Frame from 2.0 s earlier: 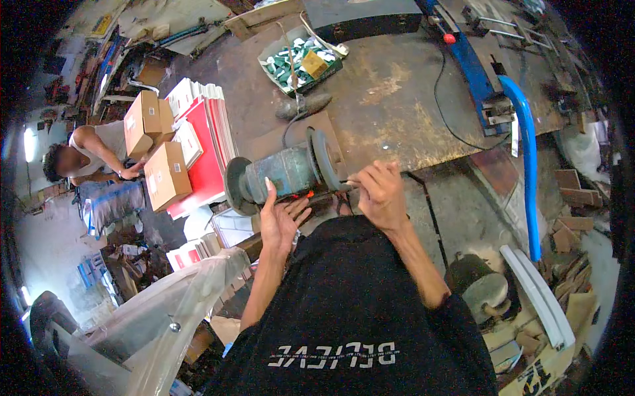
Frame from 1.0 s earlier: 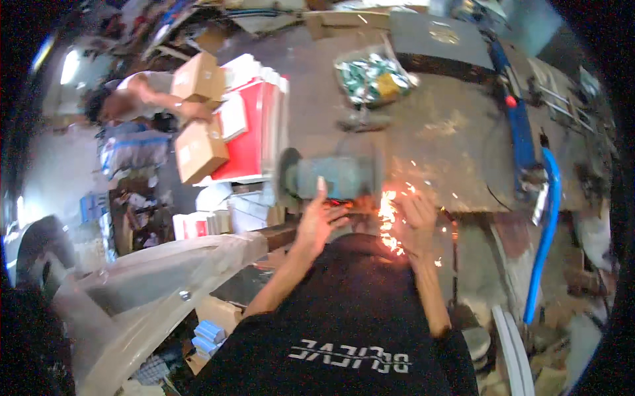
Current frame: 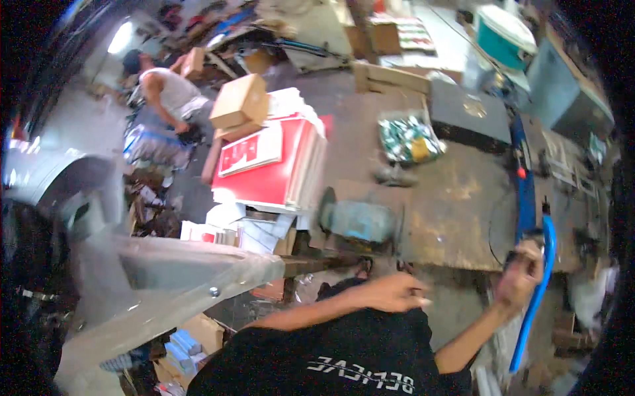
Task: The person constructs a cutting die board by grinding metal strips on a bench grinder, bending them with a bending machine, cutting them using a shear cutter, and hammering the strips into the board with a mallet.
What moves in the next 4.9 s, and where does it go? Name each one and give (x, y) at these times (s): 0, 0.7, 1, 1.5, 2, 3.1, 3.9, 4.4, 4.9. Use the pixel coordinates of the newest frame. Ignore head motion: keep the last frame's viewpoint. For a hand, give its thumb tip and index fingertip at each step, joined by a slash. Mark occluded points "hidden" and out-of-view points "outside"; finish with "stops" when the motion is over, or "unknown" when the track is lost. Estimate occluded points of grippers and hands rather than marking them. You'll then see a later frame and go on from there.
bent dark metal strip: (508, 263) (504, 197) (412, 228) outside outside outside outside outside outside
left hand: (427, 306)/(429, 293) (502, 237)/(501, 234) (408, 234)/(410, 225) outside outside outside outside outside outside
right hand: (520, 249)/(519, 250) (506, 167)/(513, 145) (326, 221)/(314, 196) outside outside outside outside outside outside

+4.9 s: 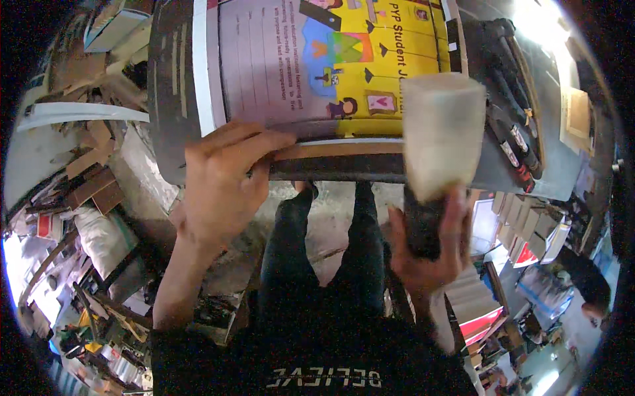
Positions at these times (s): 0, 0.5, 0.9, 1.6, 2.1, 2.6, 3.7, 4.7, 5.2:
bent dark metal strip: (342, 140) (350, 142) (356, 143) (370, 117) (364, 141) (423, 120) (344, 136) (288, 152) (357, 135)
block mallet with cream head and black grip: (435, 178) (450, 167) (499, 120) (532, 94) (543, 94) stops
small flat steel blade piece: (320, 14) (320, 14) (320, 14) (320, 14) (320, 14) (320, 14) (311, 103) hidden hidden
left hand: (262, 154)/(285, 136) (256, 162)/(277, 138) (263, 170)/(282, 144) (463, 83)/(409, 28) (337, 192)/(315, 124) (392, 164)/(365, 87) (267, 177)/(259, 154) (276, 169)/(272, 157) (284, 172)/(286, 149)
right hand: (402, 206)/(448, 168) (413, 218)/(463, 165) (480, 168)/(514, 114) (509, 134)/(551, 85) (534, 121)/(555, 102) outside (333, 125)/(333, 105) (299, 134)/(293, 126) (385, 152)/(371, 102)

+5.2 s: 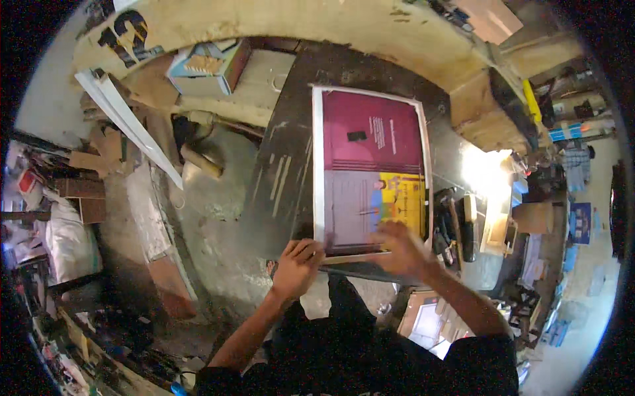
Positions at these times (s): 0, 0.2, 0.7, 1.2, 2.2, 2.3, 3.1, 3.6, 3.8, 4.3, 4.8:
bent dark metal strip: (362, 252) (362, 253) (388, 251) (395, 249) (399, 245) (381, 232) outside outside outside outside outside
blue cutter lever: hidden outside outside outside outside outside outside outside outside (190, 393) outside
left hand: (316, 263)/(323, 252) (305, 263)/(315, 250) (306, 262)/(310, 255) (318, 262)/(320, 260) (291, 305)/(296, 287) (286, 317)/(287, 298) outside outside outside outside outside
right hand: (372, 262)/(370, 237) (375, 262)/(367, 249) (417, 249)/(411, 235) (420, 245)/(415, 238) (446, 242)/(440, 237) (446, 255)/(442, 251) outside outside outside outside/(185, 389) outside

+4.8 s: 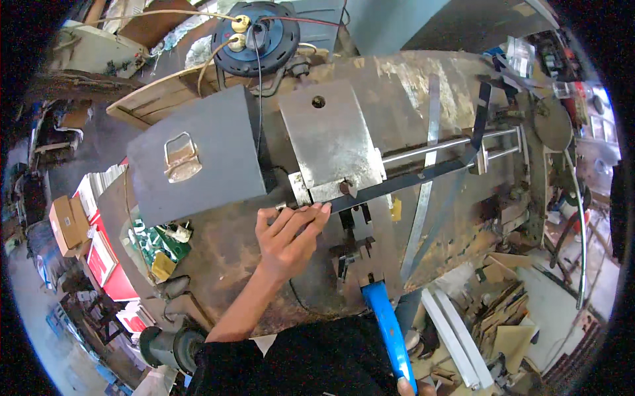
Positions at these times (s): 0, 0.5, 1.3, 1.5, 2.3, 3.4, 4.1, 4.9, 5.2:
bent dark metal strip: (417, 178) (405, 174) (412, 175) (424, 174) (444, 165) outside outside outside outside
blue cutter lever: (393, 337) (394, 338) (386, 335) (382, 329) (374, 318) (395, 368) hidden hidden hidden
left hand: (310, 222)/(324, 209) (310, 225)/(322, 209) (307, 218)/(319, 206) (311, 209)/(321, 204) (306, 190)/(314, 185) (446, 382)/(451, 387) outside outside outside
right hand: (402, 389)/(397, 378) (397, 384)/(394, 381) (390, 378)/(391, 379) (385, 370)/(393, 369) (378, 359)/(383, 355) (415, 376)/(417, 355) outside outside outside

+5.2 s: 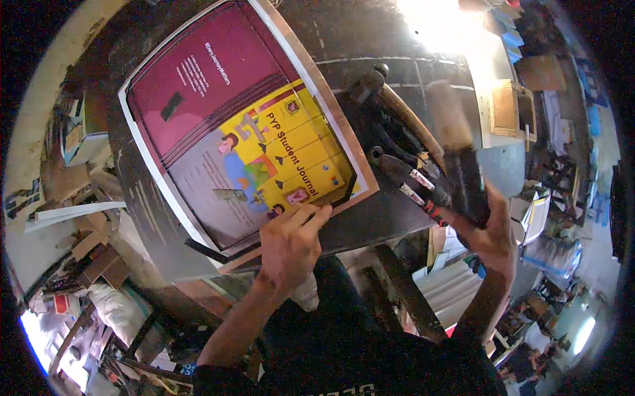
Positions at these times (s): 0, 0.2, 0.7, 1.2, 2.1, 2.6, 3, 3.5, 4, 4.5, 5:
bent dark metal strip: (331, 206) (327, 205) (319, 208) (298, 219) (291, 214) (303, 221) (264, 260) (263, 231) (299, 210) (264, 144) (261, 127)
wooden die board with printed journal cover: (232, 122) (232, 122) (232, 122) (232, 122) (232, 122) (232, 122) (232, 122) (232, 122) (239, 107) (173, 165) (169, 186)
block mallet with cream head and black grip: (459, 153) (434, 190) (438, 171) (436, 112) (418, 124) (418, 248) (381, 287) (301, 315) (360, 261) (425, 68) (434, 96)
pliers with taped red and white handles: (413, 184) (413, 184) (413, 184) (413, 184) (413, 184) (413, 184) (413, 184) (413, 184) (413, 184) (413, 184) (428, 179)
left hand: (310, 229)/(326, 207) (310, 228)/(324, 206) (314, 226)/(325, 205) (319, 229)/(326, 205) (325, 209)/(326, 189) (294, 221)/(301, 209) (228, 257)/(210, 230) (208, 240)/(208, 232) (198, 221)/(203, 186) (253, 244)/(222, 225) (269, 245)/(261, 241)
right hand: (446, 208)/(466, 168) (452, 242)/(466, 198) (445, 149)/(465, 105) (431, 118)/(451, 66) (452, 133)/(457, 96) (408, 277)/(430, 215) (385, 313)/(410, 263) (274, 345)/(295, 310) (370, 284)/(409, 250) (406, 73)/(440, 61) (453, 222)/(461, 203)

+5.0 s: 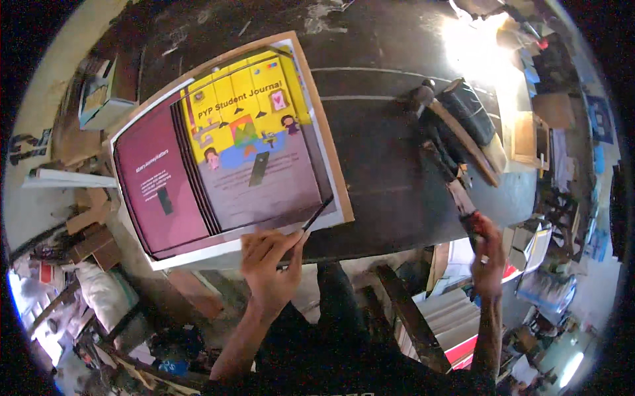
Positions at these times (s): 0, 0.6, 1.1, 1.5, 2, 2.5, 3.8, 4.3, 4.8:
bent dark metal strip: (314, 119) (326, 111) (325, 108) (318, 113) (327, 101) (329, 99) (351, 159) (326, 90) (318, 89)
pliers with taped red and white handles: (458, 196) (445, 169) (337, 184) (287, 222) (287, 216) (302, 212) (403, 228) stops
small flat steel blade piece: (259, 168) (259, 168) (259, 168) (259, 168) (259, 168) (259, 168) (257, 181) (306, 220) hidden
left hand: (301, 240)/(296, 234) (306, 236)/(306, 232) (308, 235)/(305, 232) (306, 237)/(304, 229) (316, 241)/(314, 231) (315, 239)/(313, 234) (320, 242)/(314, 245) stops
right hand: (475, 239)/(485, 220) (521, 167)/(520, 121) (480, 170)/(434, 66) (388, 179)/(372, 114) (354, 160)/(382, 161) (373, 191)/(360, 160) (279, 176)/(275, 164) (325, 211)/(319, 205) (312, 232)/(296, 234)

